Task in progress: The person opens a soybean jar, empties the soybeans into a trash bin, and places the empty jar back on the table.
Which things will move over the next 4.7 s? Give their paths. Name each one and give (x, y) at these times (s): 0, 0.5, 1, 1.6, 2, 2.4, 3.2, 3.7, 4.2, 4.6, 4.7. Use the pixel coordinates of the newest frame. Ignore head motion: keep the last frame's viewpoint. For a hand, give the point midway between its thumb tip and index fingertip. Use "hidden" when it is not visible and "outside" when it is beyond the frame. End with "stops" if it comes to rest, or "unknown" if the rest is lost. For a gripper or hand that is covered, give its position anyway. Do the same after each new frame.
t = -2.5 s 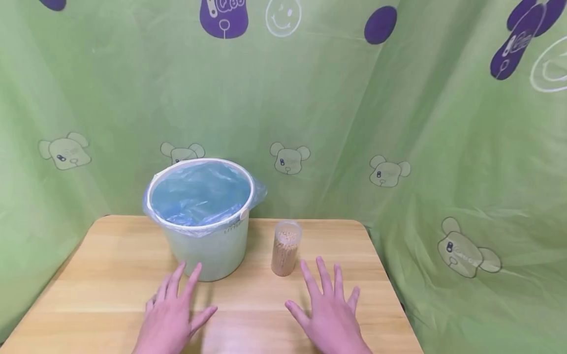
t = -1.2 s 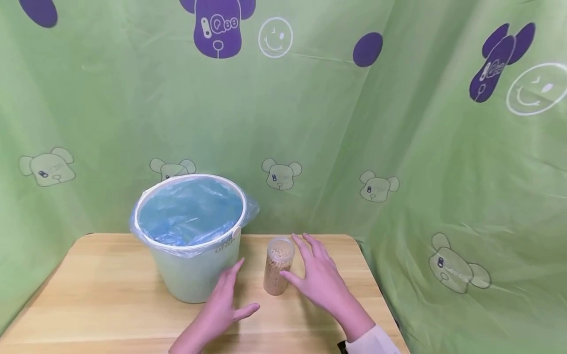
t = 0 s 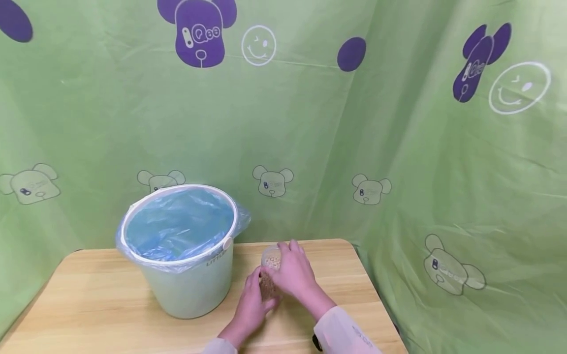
clear plastic soybean jar: (270, 277) (271, 278) (272, 278) (270, 291) (268, 295) (268, 294) (272, 298) (270, 297) (268, 298) stops
clear round jar lid: (273, 256) (275, 257) (283, 256) (292, 274) (293, 278) (295, 279) (297, 288) (295, 285) (293, 287) (288, 286) (287, 287)
left hand: (285, 279) (287, 280) (285, 279) (280, 293) (278, 299) stops
right hand: (285, 253) (287, 254) (294, 246) (299, 263) (301, 262) (304, 265) (301, 274) (301, 271) (300, 273) (295, 276) (292, 279)

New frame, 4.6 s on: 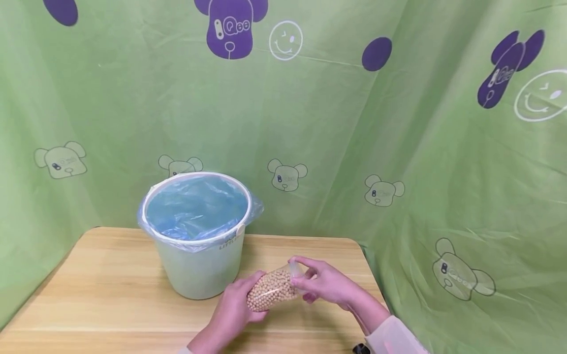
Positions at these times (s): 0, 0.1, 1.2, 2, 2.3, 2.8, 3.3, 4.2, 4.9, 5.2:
clear plastic soybean jar: (274, 287) (273, 288) (271, 289) (270, 286) (270, 284) (272, 284) (270, 286) (268, 287) (265, 284) (262, 284)
clear round jar lid: (298, 276) (297, 277) (299, 277) (299, 273) (297, 272) (299, 272) (298, 273) (297, 274) (295, 268) (308, 254)
right hand: (304, 269) (301, 271) (309, 277) (311, 265) (322, 245) (308, 265) (303, 269) (302, 274) (304, 266) (314, 250)

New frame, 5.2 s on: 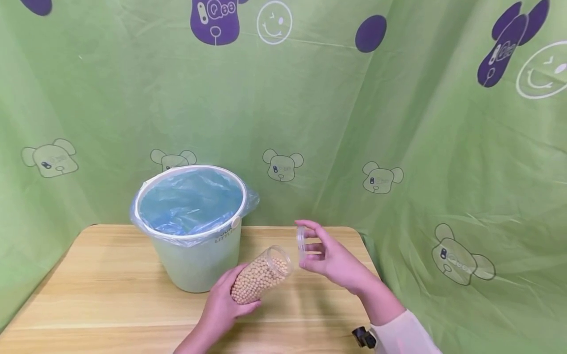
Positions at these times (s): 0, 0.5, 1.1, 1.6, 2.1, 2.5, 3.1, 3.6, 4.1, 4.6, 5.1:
clear plastic soybean jar: (260, 276) (254, 277) (249, 278) (244, 279) (238, 284) (227, 287) (188, 289) (155, 282) (121, 269) (111, 242) (122, 226)
clear round jar lid: (303, 246) (309, 249) (305, 289) (308, 304) stops
left hand: (269, 281) (262, 282) (258, 282) (253, 284) (246, 289) (234, 293) (198, 297) (165, 289) (133, 278) (123, 250) (133, 234)
right hand: (311, 242) (320, 248) (317, 284) (321, 302) (319, 302) (312, 287) (302, 251) (288, 225) (273, 198) (248, 189) (247, 195)

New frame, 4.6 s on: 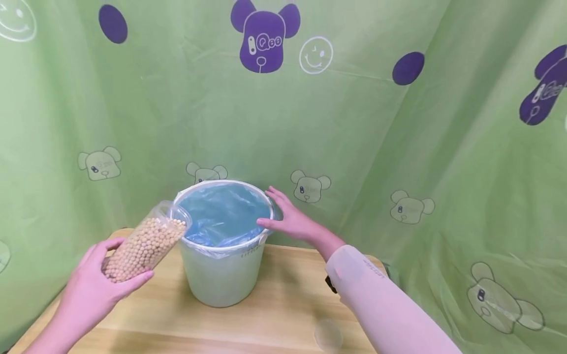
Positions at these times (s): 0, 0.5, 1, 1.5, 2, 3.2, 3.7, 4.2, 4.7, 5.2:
clear plastic soybean jar: (147, 245) (158, 231) (160, 228) (156, 229) (154, 227) (151, 224) stops
left hand: (157, 254) (166, 240) (168, 237) (164, 232) (160, 230) (149, 225) (148, 223) (142, 219) stops

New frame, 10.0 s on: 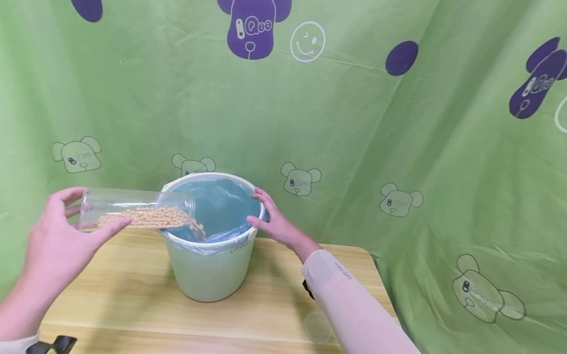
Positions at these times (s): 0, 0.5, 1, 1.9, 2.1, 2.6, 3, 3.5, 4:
clear plastic soybean jar: (136, 209) (137, 209) (138, 208) (136, 204) (136, 202) (142, 199) (138, 199) (137, 191) (143, 199)
left hand: (121, 203) (121, 201) (123, 200) (125, 195) (127, 194) (128, 191) (136, 189) (120, 186) (142, 191)

